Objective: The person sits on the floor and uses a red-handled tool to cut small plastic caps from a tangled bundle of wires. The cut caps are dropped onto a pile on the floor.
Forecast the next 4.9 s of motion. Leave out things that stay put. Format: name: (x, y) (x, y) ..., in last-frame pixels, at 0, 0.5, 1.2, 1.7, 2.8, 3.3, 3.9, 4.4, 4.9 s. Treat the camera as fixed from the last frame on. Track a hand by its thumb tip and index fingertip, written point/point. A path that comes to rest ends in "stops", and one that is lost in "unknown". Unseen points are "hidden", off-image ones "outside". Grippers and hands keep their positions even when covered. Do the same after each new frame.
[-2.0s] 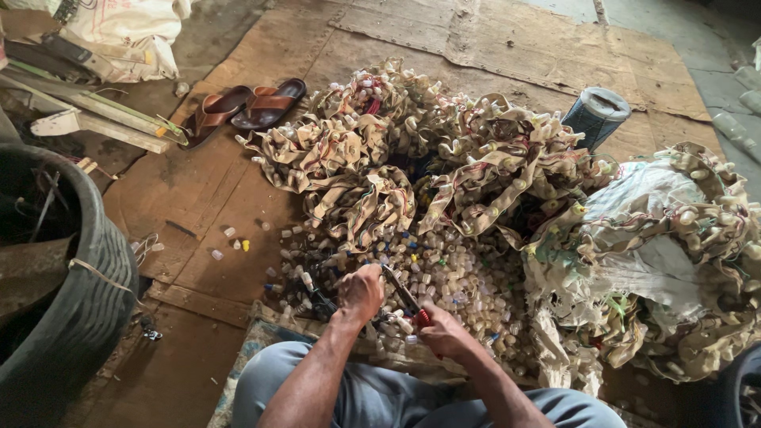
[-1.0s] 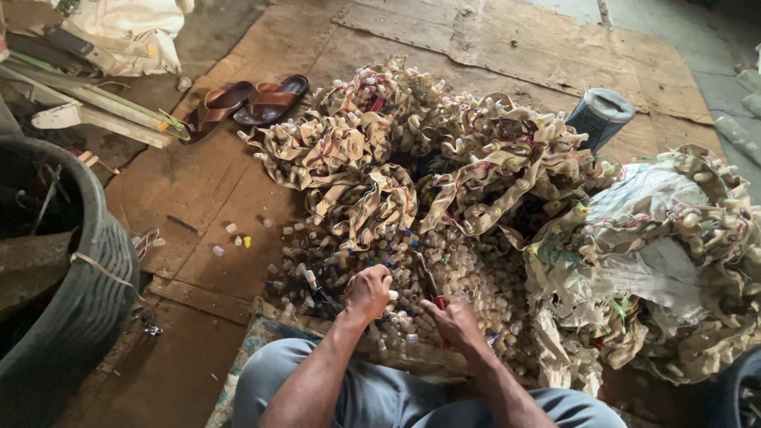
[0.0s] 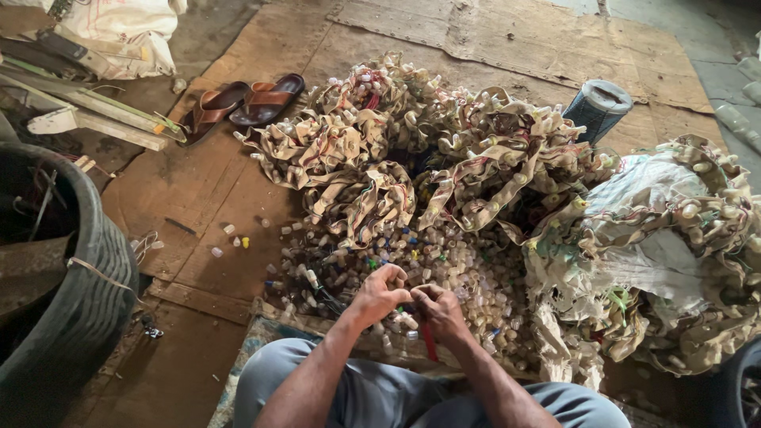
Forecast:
red-handled snips: (427, 328) (427, 328) (427, 328) (427, 328) (437, 293) (420, 309) (415, 306) (413, 306) (449, 286)
left hand: (405, 295)/(402, 285) (395, 297)/(404, 293) (396, 295)/(404, 290) (393, 296)/(390, 295) (386, 272)/(383, 271) (381, 271)/(378, 268) (385, 274)/(382, 269) (384, 269)/(383, 266) (396, 280)/(392, 286)
right hand: (415, 290)/(410, 293) (419, 287)/(414, 288) (423, 296)/(418, 288) (413, 291)/(410, 288) (427, 310)/(428, 317) (420, 324)/(423, 323) (416, 322)/(415, 316) (402, 311)/(409, 328) (435, 287)/(440, 305)

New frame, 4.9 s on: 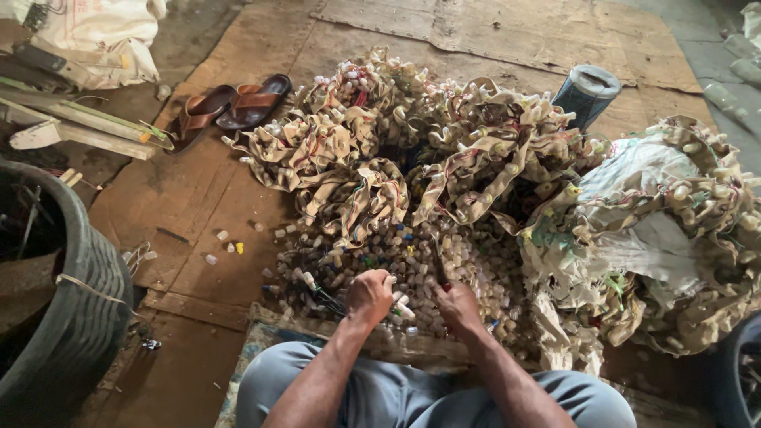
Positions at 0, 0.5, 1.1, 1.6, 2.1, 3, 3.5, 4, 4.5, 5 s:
red-handled snips: (444, 279) (431, 300) (462, 310) (462, 310) (462, 310) (462, 310) (462, 310) (432, 321) (431, 307) (423, 310)
left hand: (391, 276)/(387, 282) (371, 260)/(375, 263) (397, 287)/(397, 268) (395, 292)/(398, 291) (386, 288)/(390, 289) (393, 289)/(396, 284) (399, 296)/(396, 276) (391, 288)/(391, 286) (390, 287)/(388, 281) (382, 276)/(379, 274)
right hand: (431, 281)/(436, 299) (429, 301)/(434, 308) (407, 286)/(400, 286) (419, 276)/(415, 280) (414, 281)/(409, 279) (402, 285)/(401, 281) (407, 283)/(403, 284) (427, 289)/(432, 281) (440, 314)/(446, 313) (423, 319)/(424, 323)

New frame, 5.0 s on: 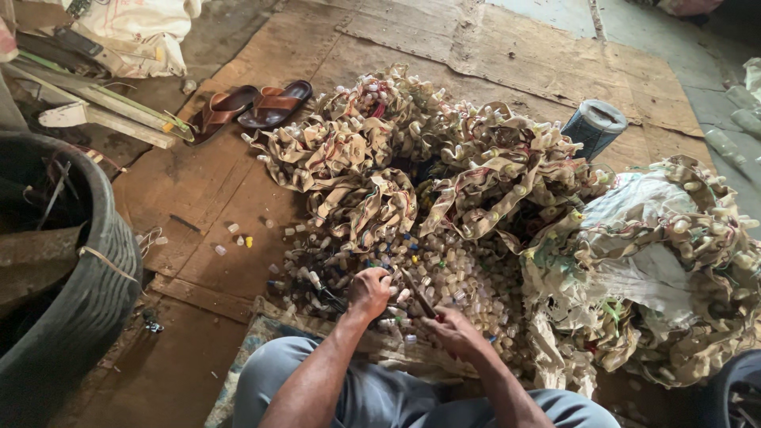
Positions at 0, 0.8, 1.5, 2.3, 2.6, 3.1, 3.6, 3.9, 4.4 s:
red-handled snips: (429, 310) (419, 311) (421, 309) (438, 303) (434, 319) (432, 328) stops
left hand: (390, 276)/(387, 274) (382, 284)/(388, 277) (382, 285)/(387, 282) (388, 271)/(387, 272) (391, 291)/(377, 288) (400, 304)/(405, 297) (402, 297)/(405, 297) (400, 299)/(405, 298) (394, 300)/(399, 298)
right hand: (427, 320)/(428, 325) (413, 323)/(413, 324) (418, 325)/(413, 326) (433, 308)/(435, 311) (433, 314)/(434, 321) (421, 292)/(416, 293) (425, 289)/(422, 292) (421, 292)/(417, 296) (421, 288)/(418, 287)

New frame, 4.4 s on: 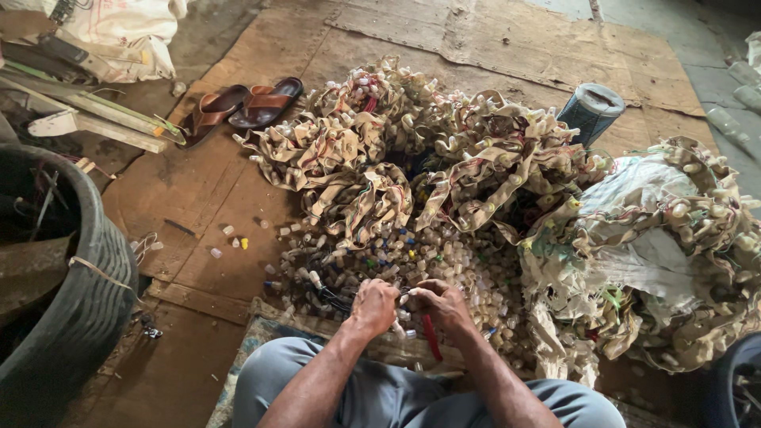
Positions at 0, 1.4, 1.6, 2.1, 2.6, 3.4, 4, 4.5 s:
red-handled snips: (428, 326) (426, 307) (425, 292) (412, 303) (410, 303) (433, 301) (429, 328) (429, 328)
left hand: (390, 301)/(395, 299) (389, 272)/(388, 275) (380, 265)/(379, 266) (380, 268)/(380, 268) (383, 269)/(381, 265) (390, 297)/(382, 301) (394, 302)/(402, 290) (402, 297)/(398, 297)
right hand: (417, 289)/(414, 288) (422, 315)/(426, 323) (426, 309)/(421, 320) (413, 321)/(412, 320) (403, 315)/(409, 322) (431, 303)/(436, 306) (415, 290)/(409, 296) (415, 297)/(409, 284)

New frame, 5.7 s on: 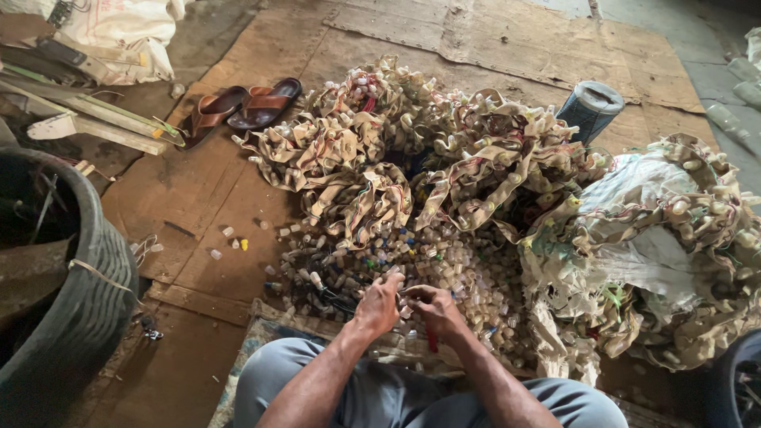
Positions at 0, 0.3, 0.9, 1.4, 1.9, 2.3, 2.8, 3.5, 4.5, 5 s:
red-handled snips: (430, 332) (430, 332) (427, 316) (423, 310) (422, 309) (419, 310) (424, 314) (419, 311) (421, 325) (421, 325)
left hand: (393, 299)/(400, 271) (407, 307)/(397, 291) (394, 284)/(393, 285) (388, 279)/(388, 279) (380, 275)/(380, 278) (382, 279)/(381, 280) (378, 283)/(380, 282) (382, 282)/(379, 283) (387, 280)/(386, 279) (397, 296)/(397, 302)
right hand: (410, 302)/(408, 295) (413, 293)/(413, 293) (431, 314)/(437, 311) (422, 322)/(417, 324) (431, 334)/(420, 320) (429, 334)/(417, 318) (433, 329)/(416, 317) (430, 331)/(419, 318) (406, 297)/(408, 286) (421, 284)/(416, 297)

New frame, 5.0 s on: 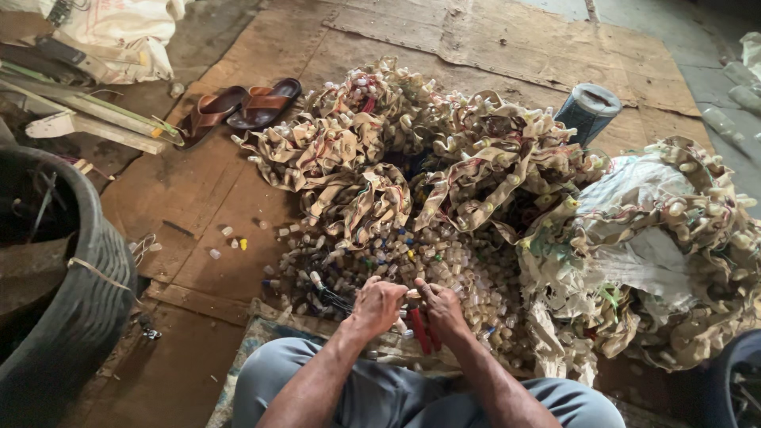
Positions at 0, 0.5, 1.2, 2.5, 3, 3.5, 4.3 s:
red-handled snips: (419, 321) (419, 321) (419, 321) (416, 316) (423, 299) (408, 307) (407, 303)
left hand: (396, 295)/(396, 301) (393, 304)/(394, 299) (399, 306)/(397, 298) (385, 276)/(385, 275) (379, 272)/(379, 273) stops
right hand: (420, 283)/(415, 296) (421, 301)/(414, 282) (430, 284)/(432, 275) (411, 331)/(408, 331) (415, 320)/(415, 323) (414, 330)/(403, 318) (404, 319)/(409, 323)

